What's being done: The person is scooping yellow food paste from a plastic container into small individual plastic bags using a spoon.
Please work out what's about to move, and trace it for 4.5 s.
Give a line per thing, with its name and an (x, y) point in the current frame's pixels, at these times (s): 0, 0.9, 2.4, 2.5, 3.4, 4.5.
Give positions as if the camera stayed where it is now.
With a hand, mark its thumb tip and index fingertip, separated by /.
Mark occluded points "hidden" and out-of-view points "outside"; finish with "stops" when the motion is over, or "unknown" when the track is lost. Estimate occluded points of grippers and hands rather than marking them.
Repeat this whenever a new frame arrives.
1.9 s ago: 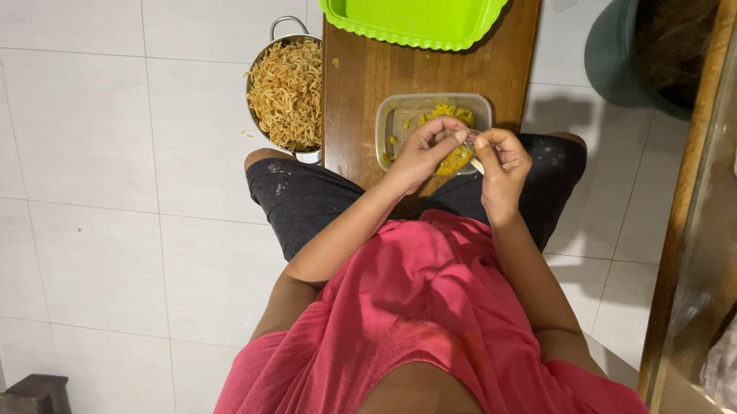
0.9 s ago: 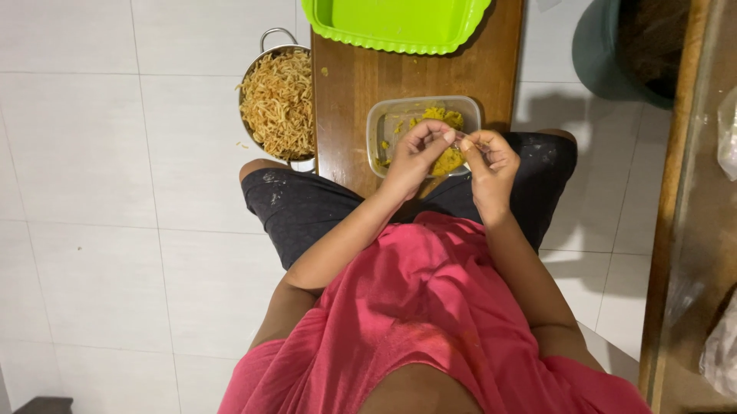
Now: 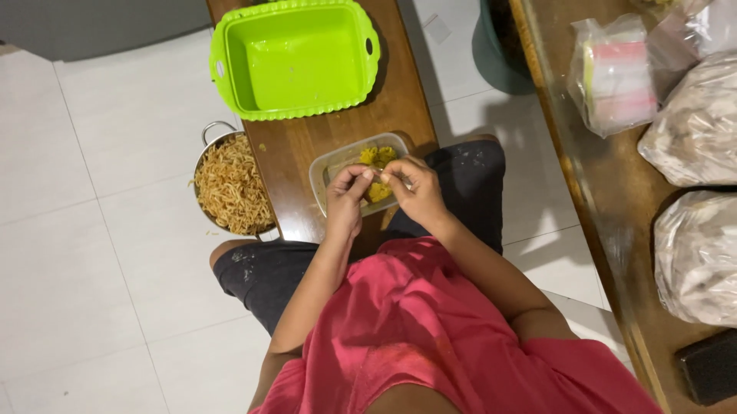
small clear plastic bag: (378, 187) (474, 44) hidden hidden hidden hidden
left hand: (371, 170)/(369, 167) (309, 163)/(306, 148) (303, 168)/(300, 156) (305, 170)/(303, 158) (386, 210)/(380, 204) (375, 202)/(375, 203)
right hand: (383, 175)/(383, 174) (506, 32)/(503, 29) unknown

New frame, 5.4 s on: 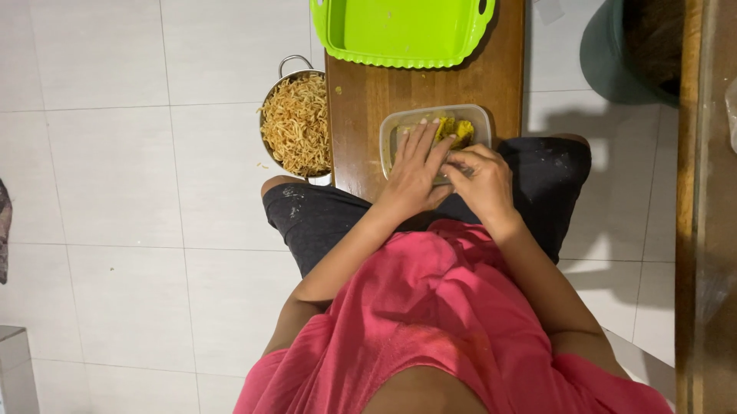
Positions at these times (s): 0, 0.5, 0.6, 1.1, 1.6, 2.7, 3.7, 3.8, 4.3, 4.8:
small clear plastic bag: (442, 175) (440, 187) (441, 194) (438, 192) (390, 167) (381, 168) stops
metal spoon with cream handle: hidden hidden hidden hidden (472, 160) (454, 150) (463, 158) (448, 171) (430, 164) (462, 162)
left hand: (450, 184)/(451, 135) (450, 189)/(453, 167) (450, 200)/(454, 178) (452, 202)/(449, 185) (408, 173)/(400, 161) (398, 173)/(389, 162) stops
right hand: (444, 166)/(447, 159) (442, 176)/(443, 184) (440, 181)/(442, 184) (448, 195)/(440, 193) (483, 170)/(491, 162) (455, 152)/(459, 156) (474, 164)/(471, 176) (461, 168)/(464, 180) (422, 161)/(437, 163) (473, 159)/(482, 174)

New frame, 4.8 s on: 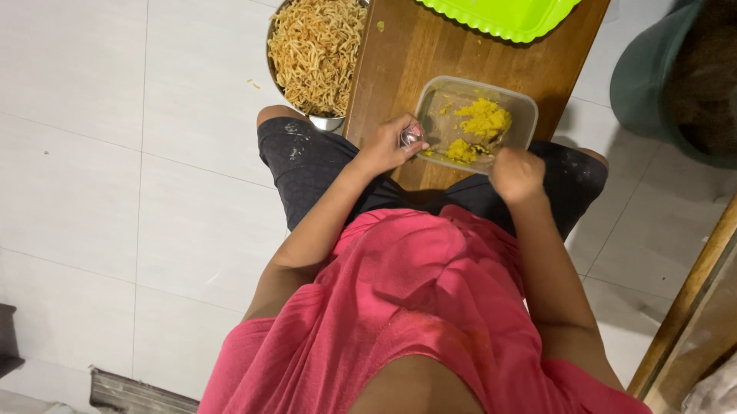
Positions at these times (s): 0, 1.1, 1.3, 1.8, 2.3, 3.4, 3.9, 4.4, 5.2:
small clear plastic bag: (410, 136) (410, 136) (410, 137) (409, 135) (409, 136) (458, 140) (474, 147) (476, 136) (481, 142)
metal spoon with cream handle: (488, 152) (452, 143) (453, 145) (453, 151) (455, 150) (496, 153) (501, 153) (495, 143) (496, 144)
left hand: (426, 146)/(421, 133) (426, 147)/(421, 135) (425, 148)/(421, 135) (425, 147)/(420, 133) (424, 147)/(420, 129) (459, 155)/(467, 127) (487, 163)/(485, 132) (489, 151)/(483, 119) (497, 160)/(493, 132)
right hand: (502, 153)/(504, 171) (456, 145)/(458, 150) (465, 146)/(468, 145) (464, 165)/(464, 159) (466, 152)/(460, 147) (514, 158)/(503, 150) (512, 154)/(507, 151) (506, 143)/(507, 150) (500, 142)/(502, 144)

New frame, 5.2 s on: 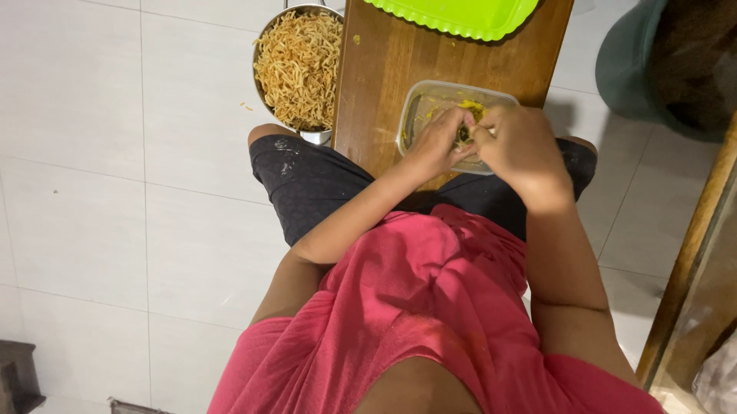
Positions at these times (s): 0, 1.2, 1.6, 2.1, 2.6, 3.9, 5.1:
small clear plastic bag: (463, 133) (467, 120) (389, 110) (390, 136) (393, 136) (393, 137) (384, 139)
metal spoon with cream handle: (474, 132) (501, 120) (493, 127) (471, 143) (464, 151) (462, 147) (448, 156)
left hand: (481, 150)/(473, 122) (480, 137)/(477, 105) (408, 111)/(397, 96) (402, 145)/(394, 128) stops
right hand: (478, 130)/(481, 132) (498, 120)/(497, 117) (501, 136)/(500, 128) (469, 147)/(468, 141) (465, 155)/(458, 148) (467, 151)/(460, 147) (450, 156)/(442, 154)

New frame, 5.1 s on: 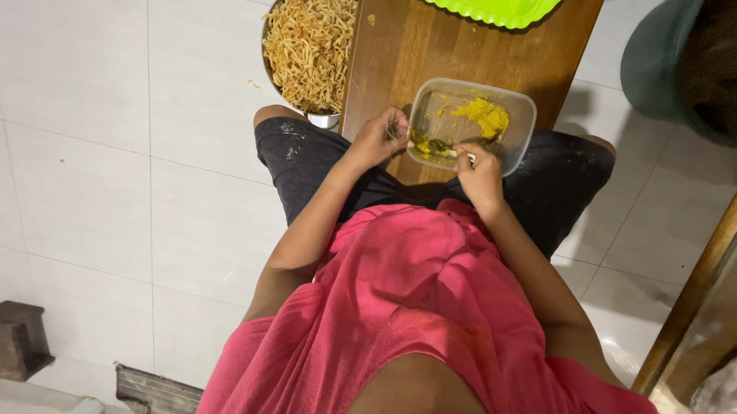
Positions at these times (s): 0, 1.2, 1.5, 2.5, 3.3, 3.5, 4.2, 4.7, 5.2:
small clear plastic bag: (394, 130) (414, 122) (444, 114) (464, 118) (482, 135) (476, 134) (473, 131) (468, 127) (468, 127)
metal spoon with cream handle: (458, 152) (490, 124) (516, 136) (552, 131) (501, 143) (497, 143) (511, 144) (523, 148) (537, 144)
left hand: (411, 141)/(408, 123) (428, 133)/(421, 114) (452, 130)/(452, 105) (477, 133)/(468, 113) (485, 149)/(493, 122) (478, 151)/(489, 123) (477, 147)/(482, 115) (475, 134)/(471, 115) (476, 134)/(472, 114)
right hand: (461, 152)/(453, 149) (519, 127)/(511, 120) (552, 141)/(541, 131) (593, 139)/(576, 132) (513, 141)/(503, 137) (507, 138)/(496, 136) (525, 146)/(511, 140) (550, 148)/(536, 147) (573, 143)/(555, 143)

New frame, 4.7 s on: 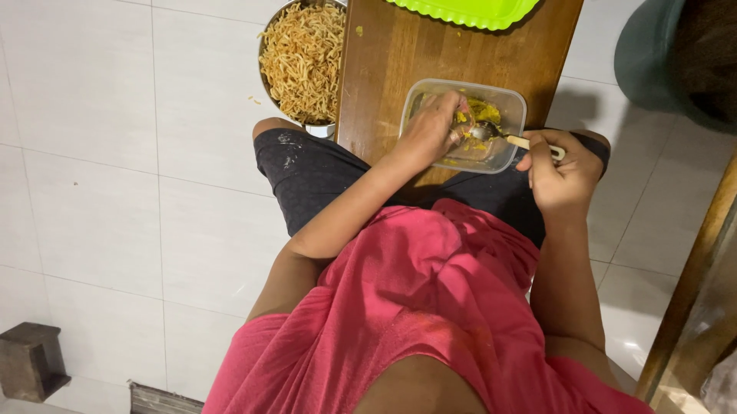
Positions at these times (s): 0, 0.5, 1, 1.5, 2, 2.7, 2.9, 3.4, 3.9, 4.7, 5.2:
small clear plastic bag: (459, 124) (460, 124) (454, 123) (443, 150) (428, 144) (378, 112) (377, 113) (380, 117) (400, 123) (416, 125) (401, 113)
metal spoon with cream handle: (512, 139) (525, 134) (518, 144) (555, 131) (544, 129) (448, 141) (456, 137) (441, 142) (493, 123) (466, 141) (506, 137)
left hand: (467, 130)/(462, 111) (468, 131)/(463, 111) (473, 144)/(471, 122) (464, 137)/(488, 128) (448, 127)/(459, 121) (399, 117)/(394, 105) (404, 116)/(399, 104) (404, 125)/(395, 109) (416, 130)/(412, 114) (438, 135)/(431, 110) (425, 114)/(421, 91)
right hand: (539, 137)/(525, 138) (560, 131)/(543, 132) (552, 162)/(533, 183) (587, 136)/(572, 130) (571, 132)/(560, 131) (456, 138)/(450, 135) (463, 135)/(457, 134) (452, 133)/(449, 133) (523, 118)/(512, 115) (482, 148)/(475, 141) (516, 149)/(512, 137)

